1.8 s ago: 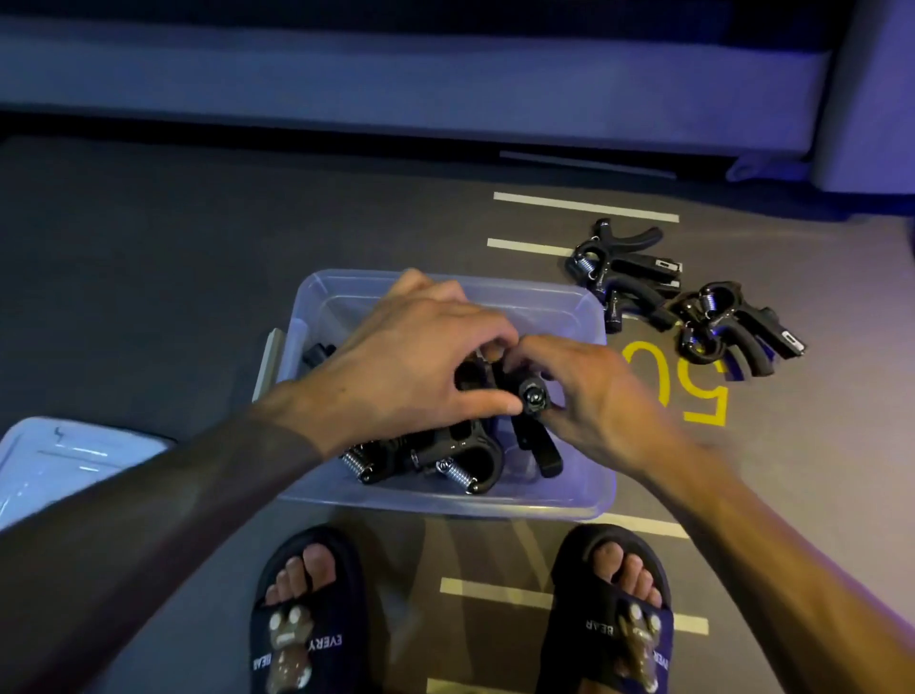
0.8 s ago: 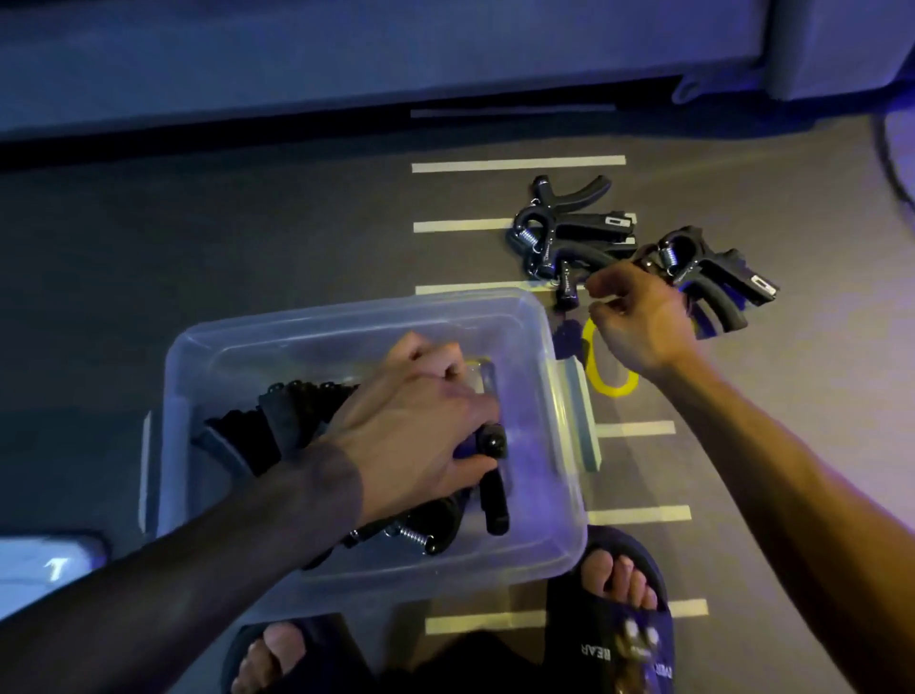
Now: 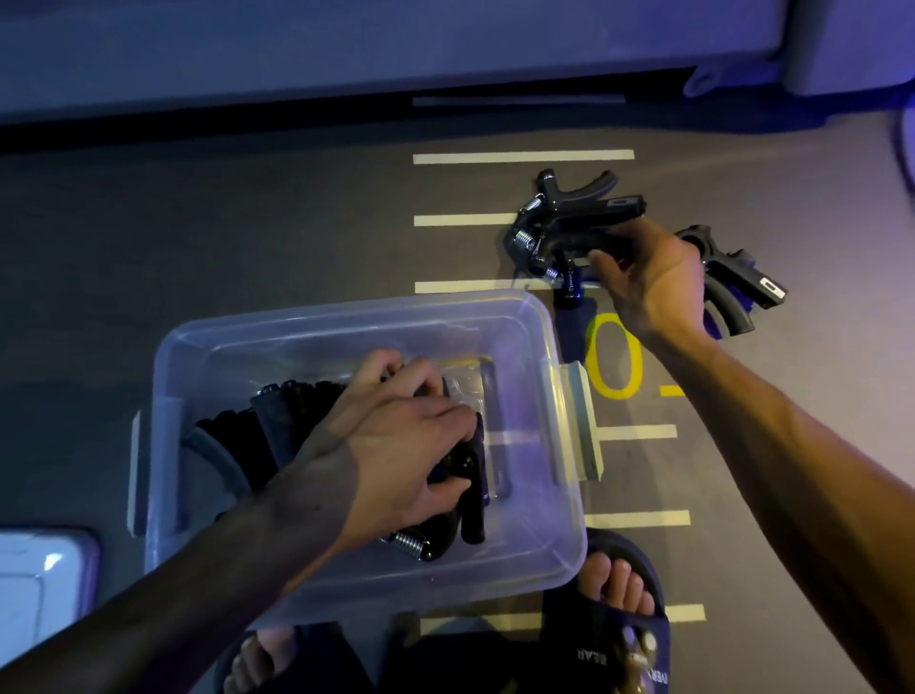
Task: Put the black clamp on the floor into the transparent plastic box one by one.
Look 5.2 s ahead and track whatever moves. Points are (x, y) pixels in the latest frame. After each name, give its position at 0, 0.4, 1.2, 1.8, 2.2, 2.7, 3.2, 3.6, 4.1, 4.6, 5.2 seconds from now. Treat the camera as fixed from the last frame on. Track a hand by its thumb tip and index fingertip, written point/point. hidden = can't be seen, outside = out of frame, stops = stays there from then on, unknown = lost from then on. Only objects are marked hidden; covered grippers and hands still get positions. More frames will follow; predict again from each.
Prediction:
black hand-grip clamp: (575, 233) (613, 223) (496, 466) (499, 483) (502, 482) (503, 482) (518, 477) stops
black hand-grip clamp: (572, 275) (572, 275) (572, 275) (572, 275) (572, 275) (572, 275) (572, 275) (574, 263) (560, 282) (598, 220) (484, 489)
left hand: (476, 485)/(458, 449) (495, 484)/(465, 447) (476, 482)/(447, 441) (486, 485)/(467, 435) (487, 486)/(471, 435) (489, 493)/(469, 434) (502, 482)/(474, 435) (507, 460)/(479, 437) (494, 420)/(473, 429) (376, 370)/(402, 356) (394, 515)/(412, 479)
right hand: (593, 252)/(606, 235) (661, 229)/(676, 195) (511, 530)/(520, 505) (509, 504)/(513, 454) (490, 485)/(475, 429) (486, 496)/(477, 432) (523, 366)/(522, 357) (586, 296)/(578, 279) (582, 315)/(574, 290) (621, 240)/(618, 212) (456, 518)/(464, 461)

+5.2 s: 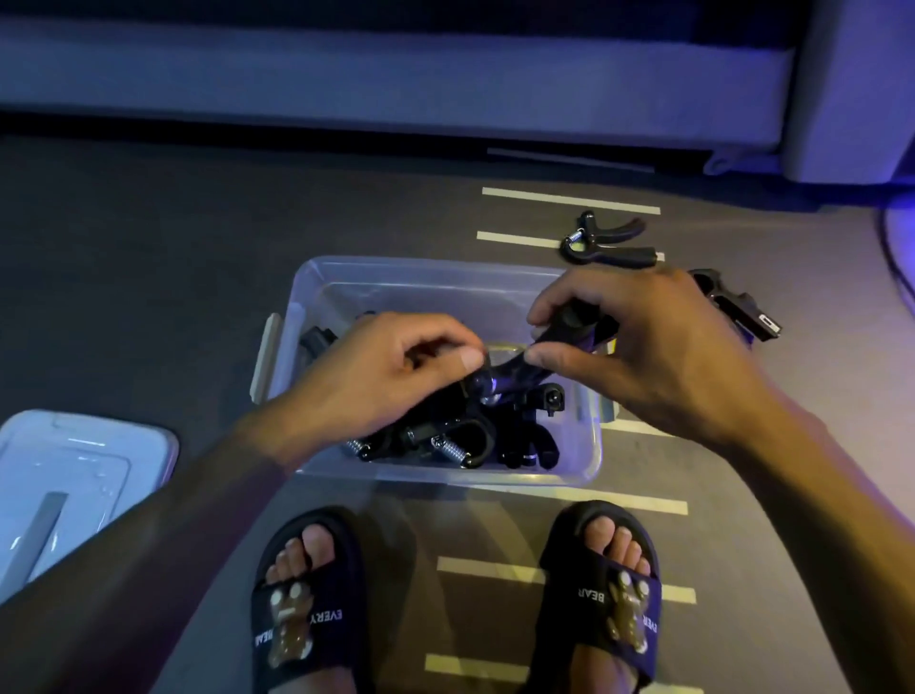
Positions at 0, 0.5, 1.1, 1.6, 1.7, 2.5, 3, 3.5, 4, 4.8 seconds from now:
black hand-grip clamp: (512, 432) (512, 432) (513, 424) (510, 454) (508, 453) (506, 433) (502, 440) (504, 442) (504, 448) (504, 434)
black hand-grip clamp: (546, 426) (546, 426) (543, 421) (535, 435) (529, 436) (529, 418) (525, 432) (525, 436) (525, 437) (527, 428)
black hand-grip clamp: (540, 358) (533, 335) (622, 337) (586, 350) (580, 362) (552, 404) (549, 418) stops
left hand: (480, 360)/(487, 355) (492, 365)/(490, 343) (536, 390)/(532, 363) (554, 415)/(530, 389) (540, 417)/(525, 385) (539, 392)/(526, 366) (543, 398)/(533, 373) (542, 417)/(533, 380) (544, 418)/(542, 378) (531, 386)/(521, 366)
right hand: (527, 354)/(535, 323) (598, 304)/(591, 287) (642, 316)/(659, 253) (599, 343)/(595, 297) (587, 355)/(583, 312) (540, 401)/(537, 363) (557, 422)/(543, 381) (549, 417)/(543, 375) (545, 417)/(529, 362) (541, 398)/(516, 345)

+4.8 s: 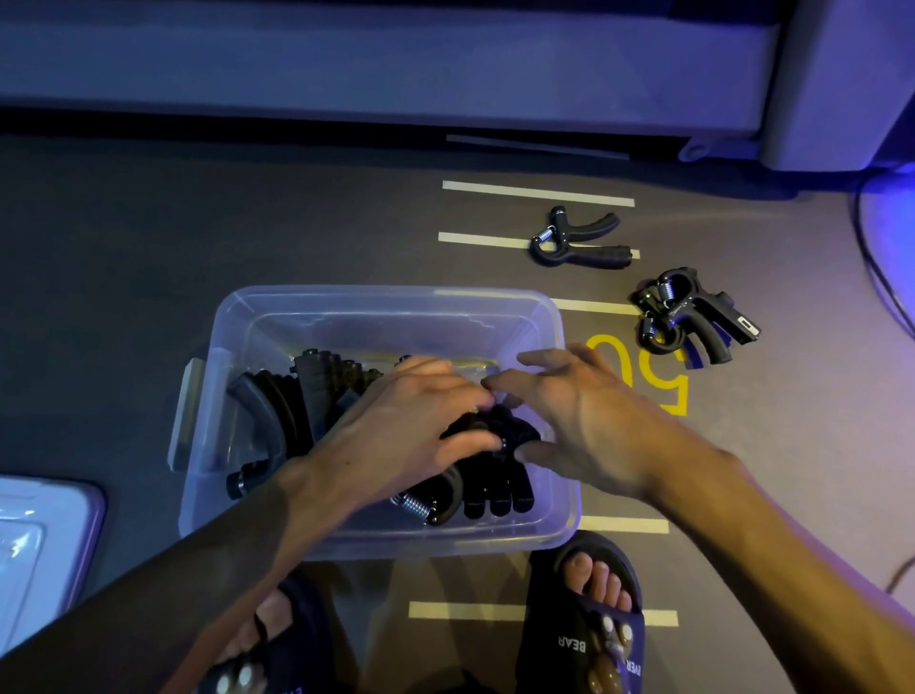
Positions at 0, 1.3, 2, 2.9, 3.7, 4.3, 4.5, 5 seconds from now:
black hand-grip clamp: (575, 240) (542, 238) (249, 276) (311, 342) (303, 345) (312, 345) (312, 345) hidden
left hand: (501, 438)/(490, 405) (394, 266)/(413, 255) (234, 318)/(231, 283) (295, 340)/(296, 313) (261, 329)/(272, 327) (269, 318)/(280, 296) (298, 314)/(307, 304) (415, 293)/(432, 282)
right hand: (513, 446)/(483, 384) (553, 275)/(548, 250) (339, 198)/(350, 189) (333, 340)/(340, 326) (362, 342)/(322, 325) (383, 341)/(326, 311) (400, 332)/(357, 314) (623, 311)/(623, 302)

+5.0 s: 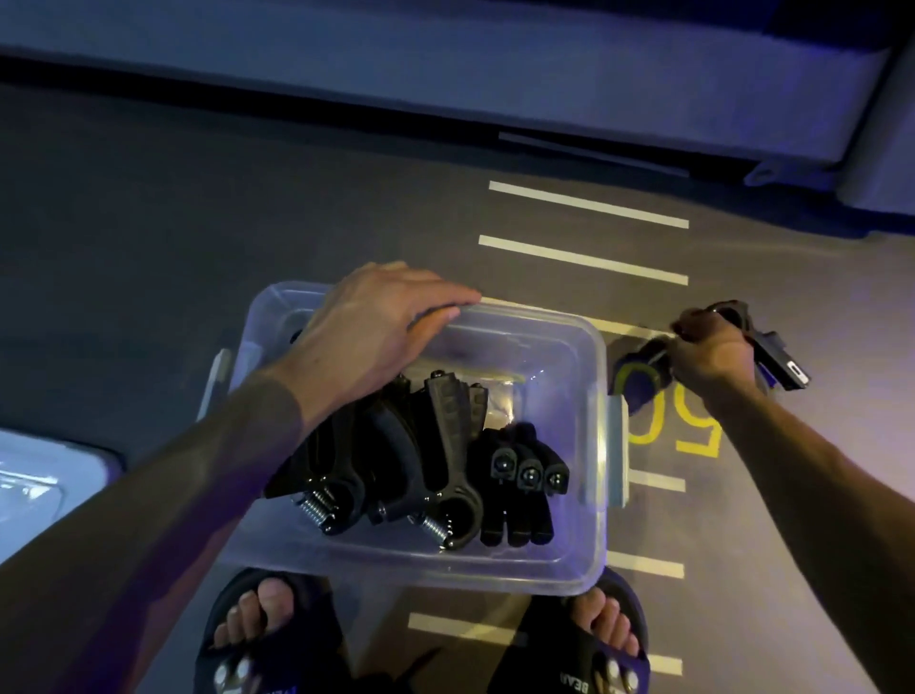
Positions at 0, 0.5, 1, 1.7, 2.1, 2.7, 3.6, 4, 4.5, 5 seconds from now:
black hand-grip clamp: (755, 343) (744, 352) (701, 338) (421, 395) (345, 366) (406, 319) (429, 356) (428, 359) (432, 364) (438, 363)
black hand-grip clamp: (684, 376) (684, 376) (684, 376) (684, 376) (684, 376) (684, 376) (684, 376) (684, 376) (684, 376) (656, 337)
left hand: (456, 308)/(474, 297) (461, 304)/(475, 291) (419, 319)/(451, 297) (410, 364)/(402, 318) (299, 256)/(310, 306) (348, 286)/(364, 314) (407, 329)/(398, 318) (379, 345)/(384, 342) (385, 327)/(410, 322) (439, 314)/(449, 304)
right hand: (666, 343)/(666, 331) (656, 378)/(666, 354) (691, 308)/(689, 283) (453, 303)/(414, 245) (427, 438)/(394, 293) (443, 256)/(453, 227) (448, 349)/(466, 330) (447, 351)/(457, 341) (473, 356)/(470, 333) (630, 358)/(660, 328)

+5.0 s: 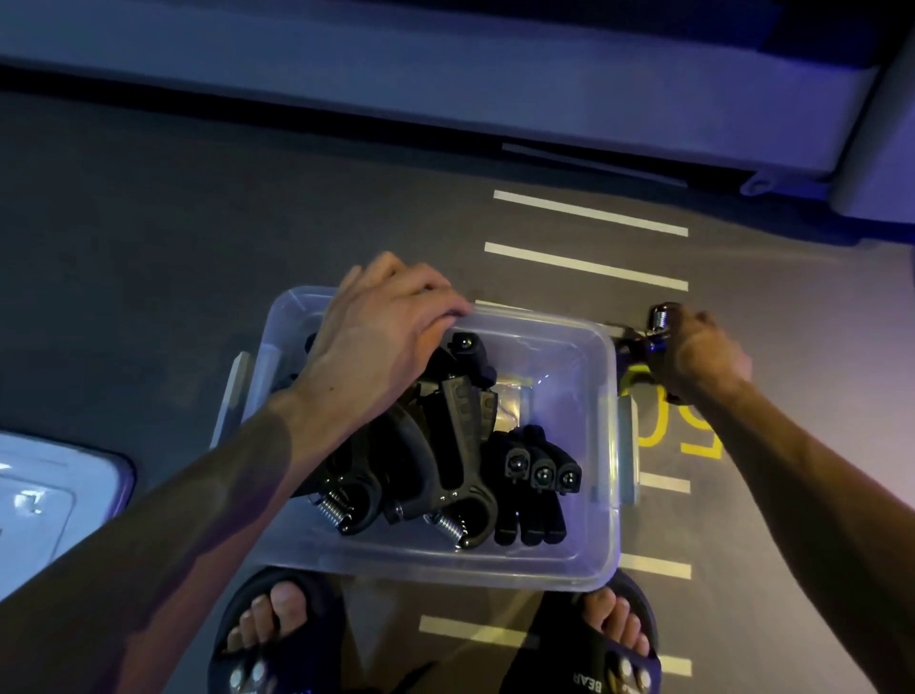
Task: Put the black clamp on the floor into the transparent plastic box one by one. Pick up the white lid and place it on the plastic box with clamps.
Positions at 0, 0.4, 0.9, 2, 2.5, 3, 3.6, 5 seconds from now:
black hand-grip clamp: (661, 341) (661, 349) (656, 308) (541, 406) (544, 398) (542, 400) (536, 404) (532, 317)
transparent plastic box: (432, 436) (432, 436) (432, 436) (432, 436) (432, 436) (432, 436) (432, 436) (443, 354)
left hand: (454, 316)/(463, 307) (457, 310)/(469, 302) (451, 347)/(467, 334) (576, 523)/(565, 462) (565, 476)/(552, 430) (563, 483)/(559, 436) (528, 479)/(533, 446) (250, 268)/(255, 240)
right hand: (635, 361)/(663, 332) (644, 383)/(650, 353) (696, 301)/(676, 299) (515, 383)/(515, 354) (516, 382)/(546, 390) (511, 381)/(532, 377) (504, 388)/(522, 365) (570, 254)/(587, 226)

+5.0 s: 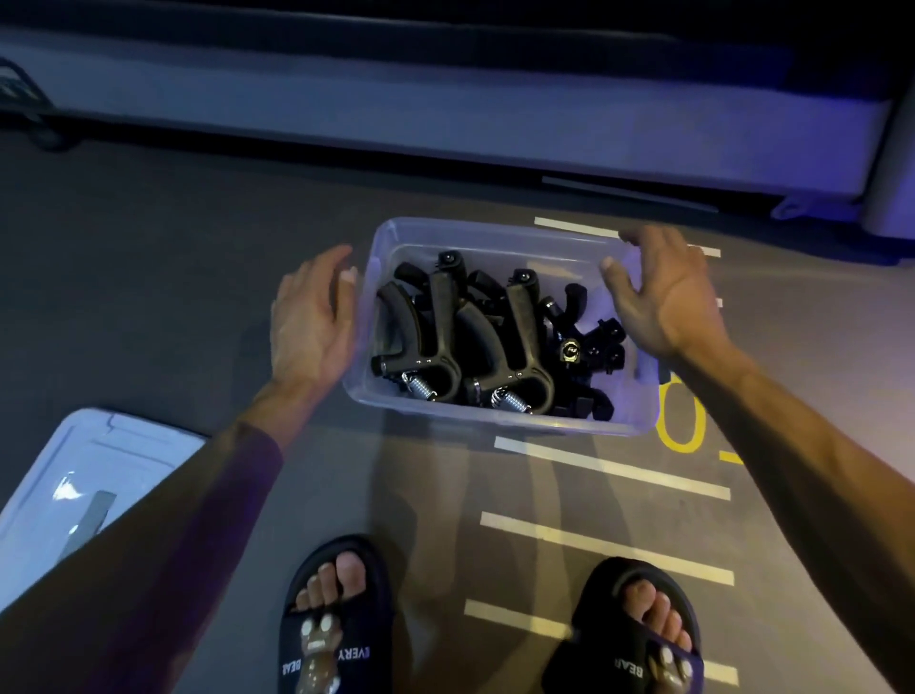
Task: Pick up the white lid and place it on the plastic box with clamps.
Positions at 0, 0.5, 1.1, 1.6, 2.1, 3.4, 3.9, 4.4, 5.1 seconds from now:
transparent plastic box: (506, 326) (469, 401) (469, 401) (469, 401) (469, 401) (469, 401) (469, 401) (469, 401) hidden
white plastic lid: (86, 498) (30, 583) (63, 598) (177, 512) (91, 309) (497, 308) (504, 318) (504, 319) (498, 251)
left hand: (343, 273)/(345, 252) (221, 532)/(162, 488) (207, 584)/(122, 528) (250, 511)/(218, 442) (148, 305)/(137, 258) (390, 281)/(358, 246) (391, 283)/(354, 320) (381, 287)/(367, 295) (446, 269)/(434, 229)
right hand: (607, 262)/(622, 241) (361, 438)/(345, 412) (375, 492)/(360, 461) (411, 461)/(392, 429) (464, 365)/(445, 340) (622, 285)/(652, 305) (614, 291)/(655, 332) (612, 289)/(649, 313) (585, 244)/(580, 231)

